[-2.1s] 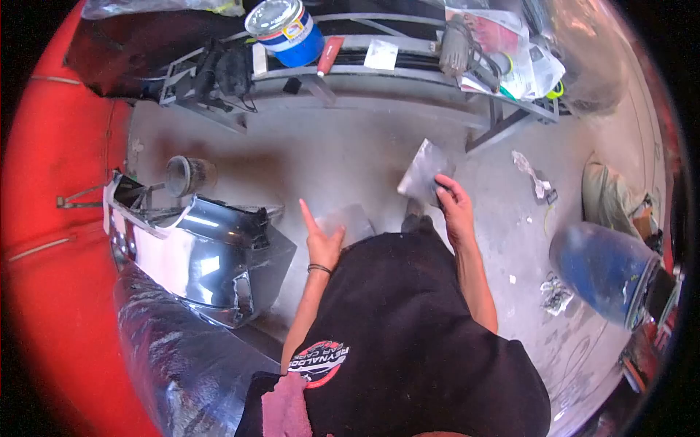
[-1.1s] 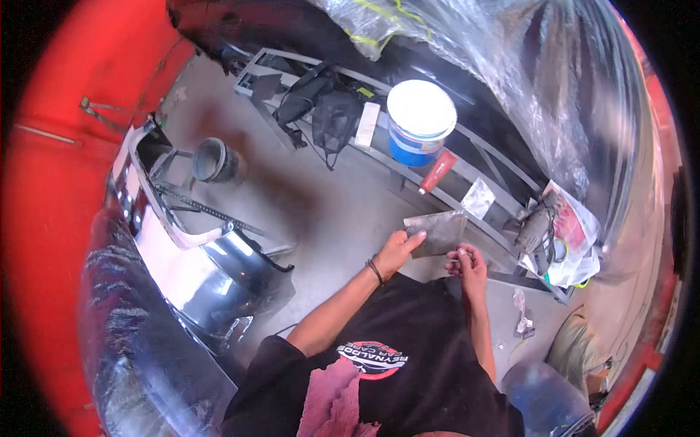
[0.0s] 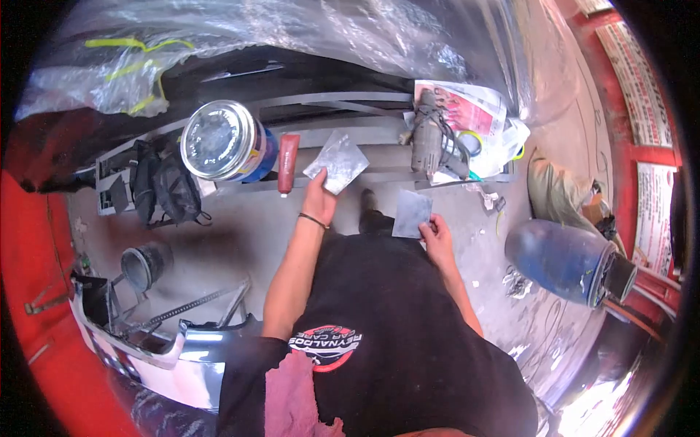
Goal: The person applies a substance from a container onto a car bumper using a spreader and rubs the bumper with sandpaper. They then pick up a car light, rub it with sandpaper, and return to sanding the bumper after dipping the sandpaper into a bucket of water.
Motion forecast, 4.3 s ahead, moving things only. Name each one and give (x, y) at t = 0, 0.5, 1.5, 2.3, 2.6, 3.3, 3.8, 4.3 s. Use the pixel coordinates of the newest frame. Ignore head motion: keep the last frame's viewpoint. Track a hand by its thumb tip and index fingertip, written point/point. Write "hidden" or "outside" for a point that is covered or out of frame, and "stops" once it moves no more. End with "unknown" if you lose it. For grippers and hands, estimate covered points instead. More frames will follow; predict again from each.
large dark metal spreader: (337, 165) (322, 181) (374, 283) (404, 392) (386, 391) (361, 378) (378, 389) (358, 377)
gray metal spreader: (339, 145) (340, 152) (332, 158) stops
small shiny metal spreader: (412, 213) (412, 206) (414, 291) (418, 377) (394, 378) (413, 375) (424, 368) (433, 366)
left hand: (324, 168)/(332, 161) (312, 180)/(318, 179) (369, 286)/(375, 276) (410, 390)/(407, 377) (386, 392)/(388, 380) (360, 389)/(363, 373) (384, 397)/(389, 385) (357, 383)/(362, 370)
right hand: (422, 223)/(422, 219) (419, 217)/(424, 203) (412, 293)/(416, 278) (423, 392)/(421, 387) (394, 394)/(393, 385) (422, 379)/(413, 369) (442, 376)/(436, 361) (472, 376)/(446, 359)

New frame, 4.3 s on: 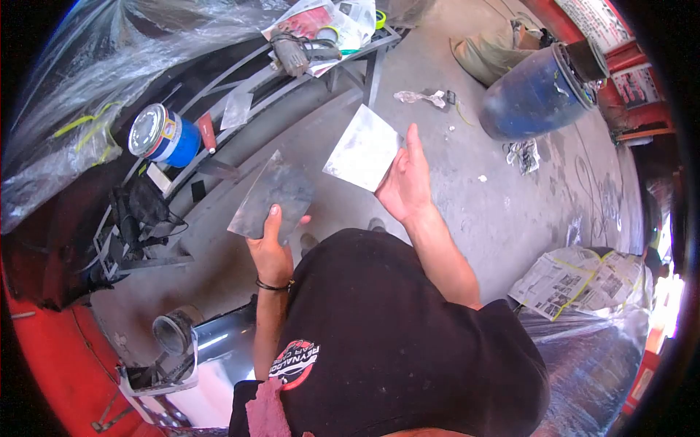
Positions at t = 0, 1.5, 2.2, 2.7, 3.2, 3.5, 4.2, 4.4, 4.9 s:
large dark metal spreader: (272, 199) (305, 333) (394, 427) outside outside outside outside outside outside
small shiny metal spreader: (363, 149) (315, 216) (383, 429) outside outside outside outside outside outside
left hand: (275, 207)/(274, 190) (297, 366)/(283, 330) outside/(370, 424) outside outside outside outside outside outside
right hand: (418, 125)/(360, 125) (307, 200)/(294, 209) (381, 435)/(373, 431) outside outside outside outside outside outside

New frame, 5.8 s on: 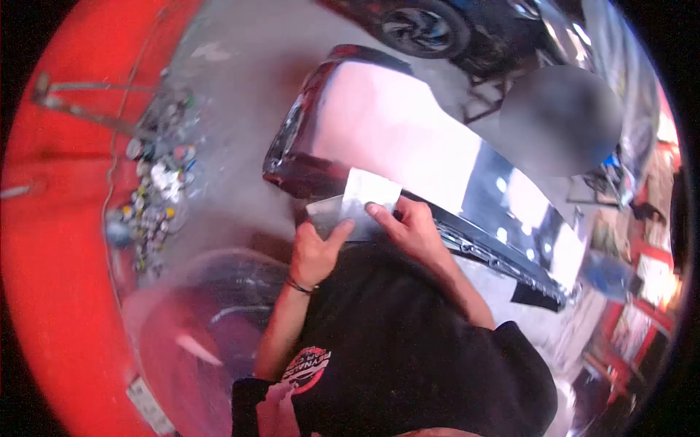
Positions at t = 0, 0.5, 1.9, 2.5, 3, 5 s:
large dark metal spreader: (326, 215) (239, 174) (380, 139) (378, 141) (379, 138) (145, 198)
small shiny metal spreader: (369, 202) (273, 158) (439, 100) (434, 91) (433, 87) (169, 153)
left hand: (348, 227)/(347, 214) (256, 172)/(255, 163) (372, 121)/(372, 126) (372, 125)/(370, 130) (371, 122)/(370, 127) (148, 212)/(148, 202)
right hand: (376, 208)/(379, 207) (430, 145)/(466, 129) (449, 118)/(447, 100) (438, 102)/(438, 90) (435, 95)/(433, 86) (163, 162)/(173, 153)

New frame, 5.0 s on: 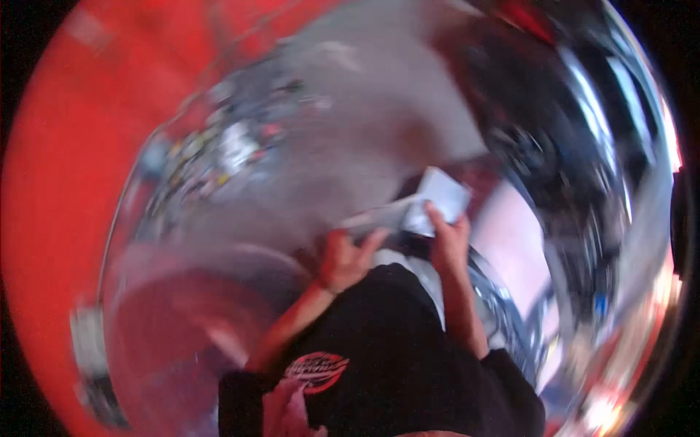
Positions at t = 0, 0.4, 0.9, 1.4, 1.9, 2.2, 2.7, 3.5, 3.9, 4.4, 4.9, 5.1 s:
large dark metal spreader: (377, 217) (204, 210) (129, 164) (83, 227) (48, 271) (54, 300) (64, 335) (78, 383) (85, 400) hidden hidden hidden
small shiny metal spreader: (437, 201) (233, 155) (132, 145) (84, 195) (54, 239) (51, 280) (59, 337) (69, 376) (82, 399) (101, 418) (107, 430) (110, 431)
left hand: (376, 236)/(375, 222) (210, 214)/(196, 193) (124, 167)/(131, 156) (81, 231)/(84, 227) (48, 271)/(46, 270) (51, 292)/(49, 297) (61, 330)/(63, 329) (72, 379)/(74, 380) (83, 398)/(85, 399) (103, 421)/(104, 422) (109, 431)/(110, 431) (111, 430)/(112, 430)
right hand: (431, 206)/(433, 200) (227, 164)/(234, 151) (131, 157)/(130, 152) (80, 195)/(86, 200) (54, 241)/(56, 239) (52, 282)/(52, 282) (57, 335)/(60, 336) (71, 378)/(71, 377) (81, 399)/(83, 398) (102, 420)/(103, 419) (108, 432)/(108, 430) (109, 431)/(109, 428)

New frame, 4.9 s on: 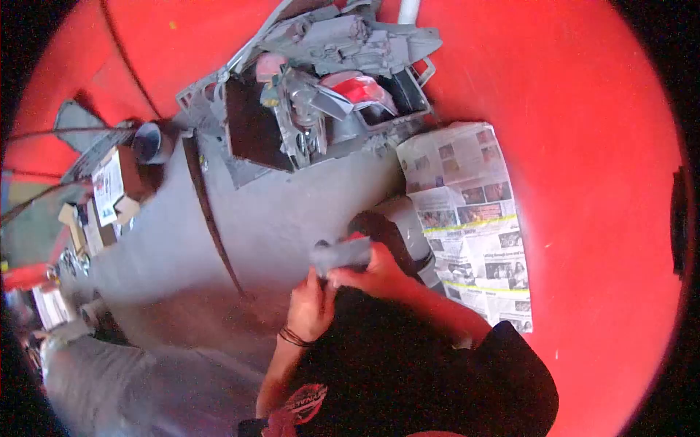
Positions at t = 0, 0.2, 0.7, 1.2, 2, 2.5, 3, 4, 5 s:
large dark metal spreader: hidden hidden (299, 175) (269, 199) (250, 213) (262, 218) (267, 201) (268, 182) (323, 107)
small shiny metal spreader: (341, 256) (318, 222) (305, 178) hidden hidden hidden hidden hidden (319, 92)
red car tail light: (358, 93) (358, 93) (358, 93) (355, 93) (367, 70) outside outside (365, 64) (338, 127)
left hand: (335, 279)/(325, 263) (318, 245)/(313, 238) (299, 178)/(295, 187) (273, 200)/(265, 212) (254, 218)/(249, 224) (267, 222)/(261, 231) (273, 206)/(268, 213) (268, 184)/(264, 191) (310, 88)/(316, 97)
right hand: (335, 274)/(334, 255) (318, 235)/(328, 211) (380, 99)/(372, 106) (388, 87)/(374, 94) (382, 69)/(379, 76) outside outside (418, 58)/(399, 65) (348, 126)/(341, 129)

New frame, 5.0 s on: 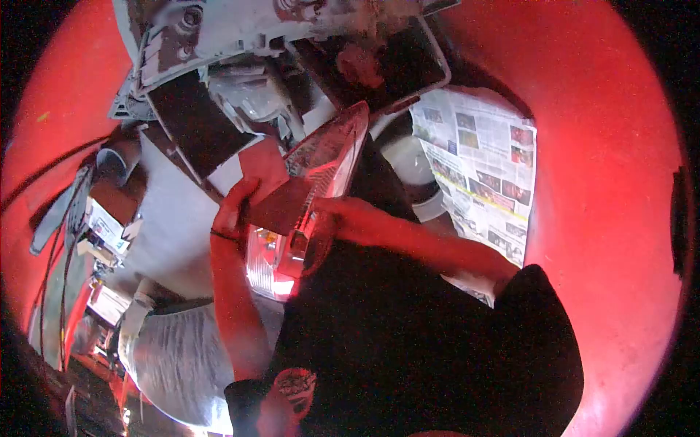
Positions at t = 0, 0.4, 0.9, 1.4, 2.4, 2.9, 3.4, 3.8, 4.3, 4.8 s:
large dark metal spreader: (280, 208) (272, 245) (289, 259) (275, 251) (271, 244) (270, 243) (266, 248) (282, 236) (311, 213) (449, 127)
small shiny metal spreader: (264, 166) (250, 207) (264, 224) (249, 222) (245, 215) (243, 216) (237, 218) (249, 196) (277, 150) (478, 50)
red car tail light: (310, 202) (308, 202) (302, 207) (287, 203) (288, 197) (285, 197) (280, 202) (297, 202) (329, 200) (389, 145)
left hand: (249, 181)/(265, 172) (240, 221)/(252, 210) (252, 240)/(262, 228) (244, 236)/(256, 224) (235, 228)/(248, 217) (236, 229)/(245, 220) (228, 233)/(239, 223) unknown
right hand: (322, 215)/(314, 214) (356, 74)/(364, 65) (378, 55)/(378, 55) (335, 35)/(335, 38) (367, 52)/(368, 47) (376, 41)/(376, 35) (385, 32)/(385, 24) (385, 71)/(383, 59) (378, 228)/(352, 204) (446, 147)/(420, 142)

